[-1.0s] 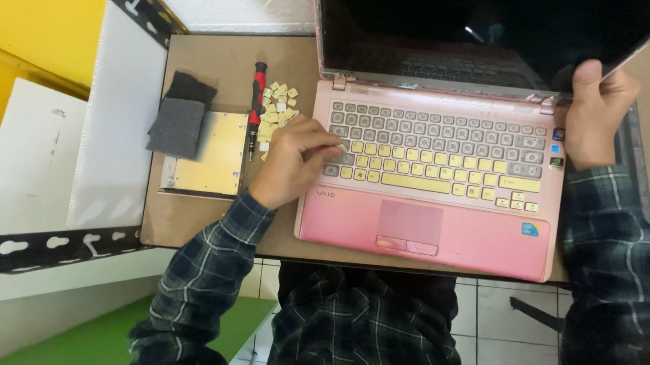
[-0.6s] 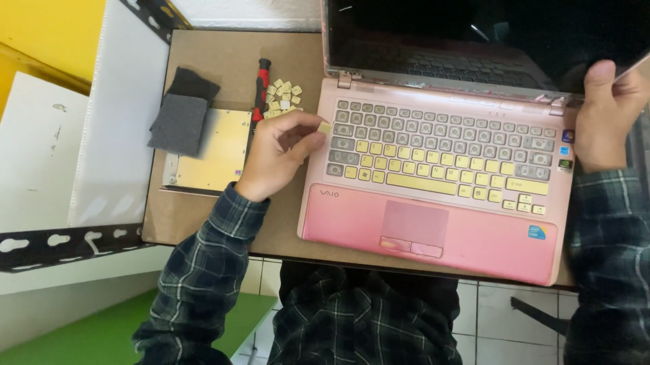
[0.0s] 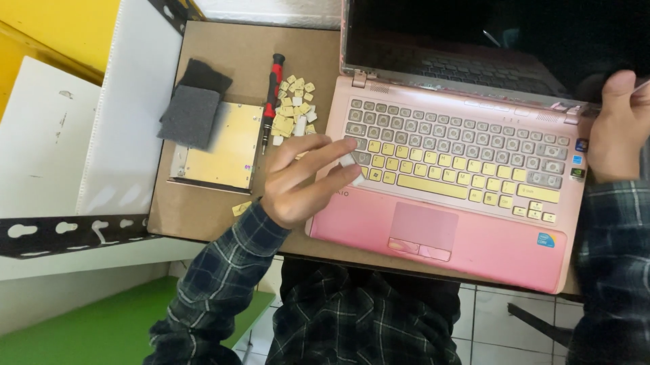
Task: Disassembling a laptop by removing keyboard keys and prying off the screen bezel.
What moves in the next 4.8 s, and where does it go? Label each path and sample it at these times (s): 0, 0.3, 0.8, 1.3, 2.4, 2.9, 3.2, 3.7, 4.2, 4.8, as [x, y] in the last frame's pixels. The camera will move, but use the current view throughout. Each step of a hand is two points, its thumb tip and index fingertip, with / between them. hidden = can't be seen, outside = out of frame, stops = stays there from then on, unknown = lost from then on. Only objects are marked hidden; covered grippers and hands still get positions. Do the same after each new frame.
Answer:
long pale yellow keycap: [351, 169] [301, 155] [293, 183] stops
small square pale yellow keycap: [375, 146] [375, 146] [375, 146] hidden hidden [379, 146] [374, 150] [372, 139] [334, 146] [292, 154]
left hand: [349, 159]/[356, 165] [296, 156]/[301, 149] [287, 178]/[285, 177] [370, 151]/[377, 133] [374, 142]/[371, 139] [376, 143]/[372, 151] [371, 148]/[370, 154] [370, 142]/[373, 137] [353, 156]/[357, 152] [292, 159]/[295, 152]
right hand: [620, 76]/[621, 95] [621, 75]/[617, 92] [617, 75]/[607, 87] [615, 74]/[605, 101] [617, 75]/[598, 94] [614, 74]/[599, 97] [613, 75]/[601, 101] [614, 73]/[602, 97] [614, 73]/[597, 95] [615, 76]/[597, 89]

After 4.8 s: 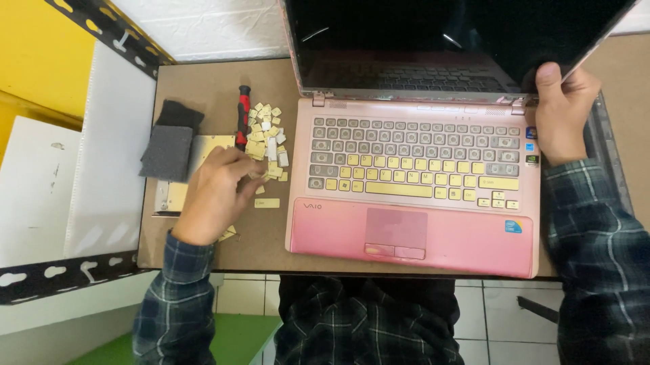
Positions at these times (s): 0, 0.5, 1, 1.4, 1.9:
left hand: [263, 181]/[264, 175] [339, 163]/[363, 149] [351, 158]/[352, 148] [353, 166]/[358, 150] [331, 161]/[354, 146]

